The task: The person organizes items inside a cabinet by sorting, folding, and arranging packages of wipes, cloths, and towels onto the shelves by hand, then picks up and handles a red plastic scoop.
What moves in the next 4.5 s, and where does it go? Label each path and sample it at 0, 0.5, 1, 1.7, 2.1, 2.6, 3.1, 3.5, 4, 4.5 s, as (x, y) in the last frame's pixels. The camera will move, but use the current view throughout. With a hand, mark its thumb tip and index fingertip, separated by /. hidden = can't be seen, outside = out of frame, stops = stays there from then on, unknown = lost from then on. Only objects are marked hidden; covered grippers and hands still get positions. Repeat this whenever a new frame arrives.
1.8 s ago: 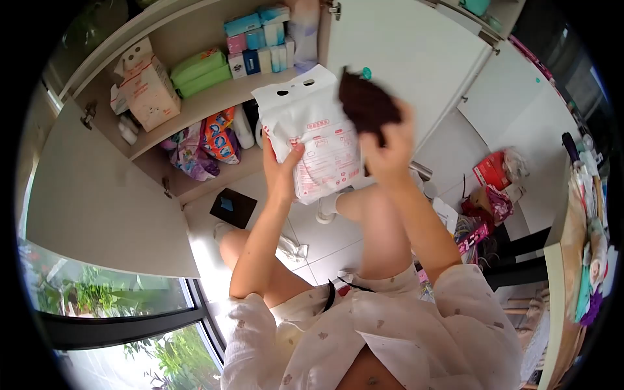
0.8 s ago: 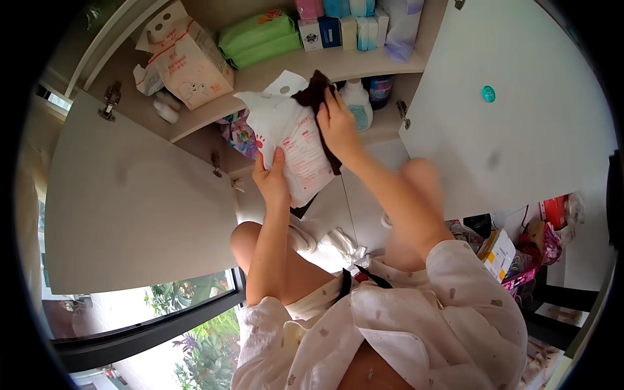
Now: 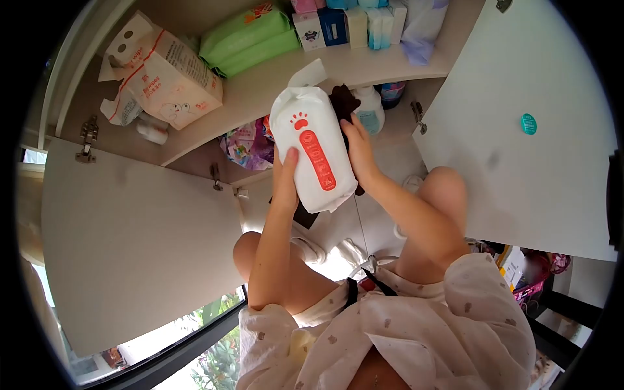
white and red bear-print towel package: (312, 146) (330, 133) (308, 180) (250, 164) (294, 166) (313, 178) (293, 165) (307, 179) (291, 200) (223, 157)
dark brown cloth: (344, 107) (304, 167) (303, 123) (351, 189) (349, 123) (337, 103) (311, 134) (315, 148) (319, 162) (319, 179)
left hand: (290, 147)/(287, 134) (307, 159)/(303, 145) (260, 173)/(297, 149) (213, 185)/(240, 158) (242, 164)/(246, 149) (300, 211)/(283, 171) (311, 191)/(269, 155) (283, 209)/(269, 205) (319, 221)/(326, 211) (246, 188)/(207, 189)
right hand: (343, 119)/(343, 112) (322, 175)/(303, 150) (322, 153)/(303, 126) (370, 168)/(346, 165) (346, 159)/(343, 118) (352, 126)/(342, 111) (322, 158)/(308, 138) (352, 126)/(348, 124) (327, 168)/(308, 160) (318, 177)/(304, 159)

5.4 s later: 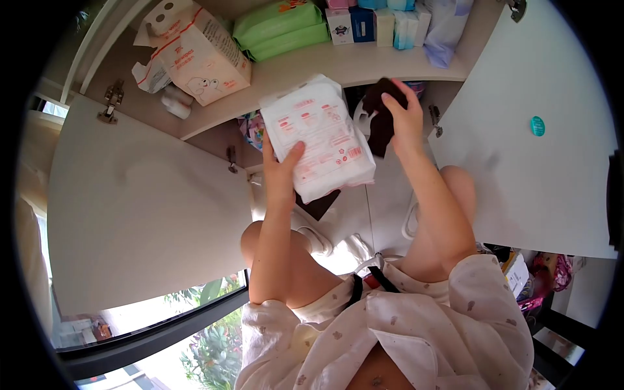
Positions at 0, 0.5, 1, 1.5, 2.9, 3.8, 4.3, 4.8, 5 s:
white and red bear-print towel package: (318, 141) (248, 123) (312, 121) (296, 108) (269, 37) (271, 42) (304, 59) stops
dark brown cloth: (378, 112) (342, 170) (367, 193) (374, 155) (381, 133) (370, 136) (354, 130) (353, 112) (358, 107)
left hand: (301, 144)/(281, 128) (228, 142)/(220, 129) (278, 143)/(281, 130) (281, 149)/(275, 130) (306, 48)/(276, 23) (258, 50)/(246, 18) (276, 39)/(243, 28) (337, 66)/(327, 34) (340, 48)/(327, 18)
right hand: (383, 94)/(388, 80) (317, 207)/(298, 206) (354, 141)/(335, 136) (354, 114)/(357, 93) (371, 98)/(369, 92) (350, 106)/(350, 101) (337, 92)/(339, 81) (340, 90)/(359, 62) (343, 87)/(365, 59)

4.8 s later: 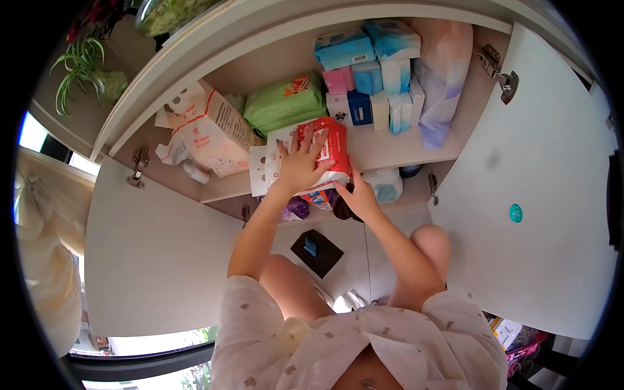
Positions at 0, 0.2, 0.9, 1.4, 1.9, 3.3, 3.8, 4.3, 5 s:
white and red bear-print towel package: (304, 156) (303, 158) (309, 166) (307, 164) (305, 163) (307, 125) stops
dark brown cloth: (344, 205) (348, 200) (368, 202) (380, 202) (380, 203) (336, 176) (361, 202) (361, 207) (357, 206)
green soft wipes pack: (285, 101) (285, 101) (288, 103) (286, 98) (287, 100) (279, 87) (276, 84) (275, 86) (281, 89)
left hand: (331, 163)/(323, 130) (332, 149)/(323, 115) (293, 123)/(314, 108) (296, 120)/(311, 109) (290, 128)/(300, 109) (285, 118)/(289, 93) (304, 97)/(284, 77) (313, 123)/(314, 101) (310, 65)/(305, 54)
right hand: (333, 185)/(352, 155) (336, 183)/(358, 152) (336, 192)/(344, 158) (333, 197)/(343, 158) (329, 199)/(341, 157) (322, 145)/(333, 135) (353, 173)/(355, 172) (353, 179)/(356, 178) (346, 178)/(349, 177)

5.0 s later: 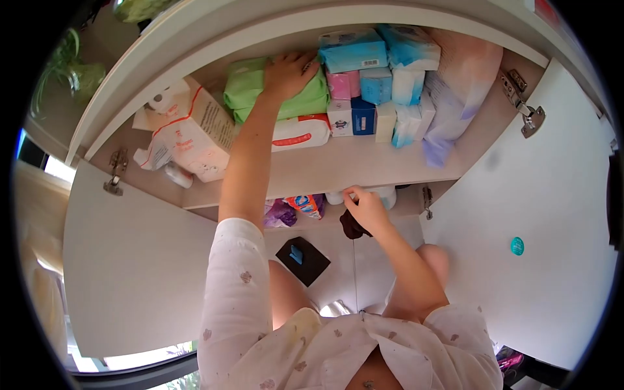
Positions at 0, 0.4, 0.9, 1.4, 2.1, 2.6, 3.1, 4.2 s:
dark brown cloth: (353, 224) (353, 227) (348, 219) (404, 252) outside hidden hidden hidden
left hand: (313, 66)/(308, 52) (308, 141)/(287, 105) (305, 147)/(290, 116) (381, 228)/(381, 189) outside unknown
right hand: (344, 196)/(346, 194) (345, 199)/(347, 198) (347, 189)/(343, 189) (436, 233)/(425, 226) unknown

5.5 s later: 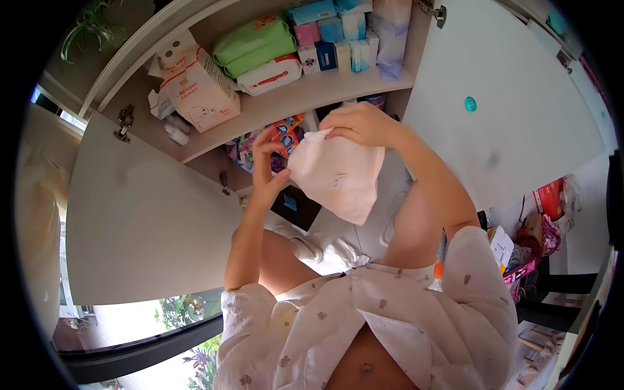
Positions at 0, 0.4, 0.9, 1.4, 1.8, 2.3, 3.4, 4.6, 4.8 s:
pale peach towel: (338, 174) (356, 172) (349, 166) (323, 172) (321, 179) (310, 154) (325, 158) (308, 155) (334, 180)
left hand: (298, 170)/(287, 144) (323, 175)/(330, 154) (276, 196)/(277, 189) (240, 162)/(246, 159) (244, 182)/(242, 173) (238, 146)/(231, 144) (278, 85)/(271, 77) (219, 167)/(270, 121) (251, 186)/(288, 152)
right hand: (330, 132)/(325, 124) (354, 128)/(345, 129) (392, 122)/(388, 128) (393, 159)/(396, 150) (389, 163)/(395, 158) (374, 134)/(372, 127) (283, 88)/(281, 56) (320, 73)/(315, 76) (344, 123)/(328, 139)

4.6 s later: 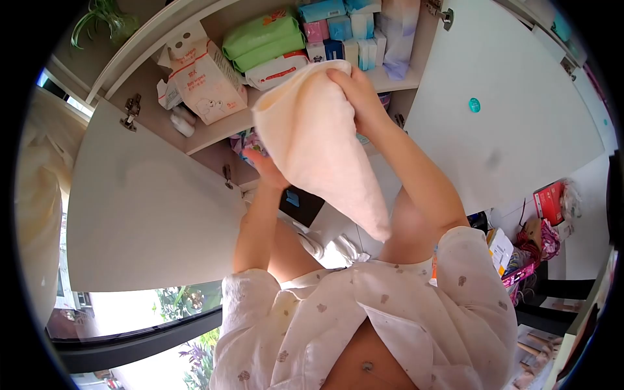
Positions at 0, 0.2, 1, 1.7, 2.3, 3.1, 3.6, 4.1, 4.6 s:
pale peach towel: (317, 146) (340, 173) (335, 163) (320, 160) (305, 117) (259, 26) (258, 32) (258, 21) (259, 25)
left hand: (227, 156)/(280, 112) (257, 177)/(295, 145) (313, 164)/(304, 140) (290, 138)/(302, 140) (280, 128)/(284, 116) (256, 11)/(251, 7) (244, 29)/(245, 15) (244, 36)/(240, 15) (239, 38)/(246, 24)
right hand: (331, 68)/(325, 71) (352, 118)/(335, 134) (358, 157)/(350, 135) (343, 152)/(331, 153) (327, 105)/(323, 104) (267, 9)/(268, 5) (282, 40)/(265, 15) (268, 21)/(267, 9) (279, 31)/(281, 13)

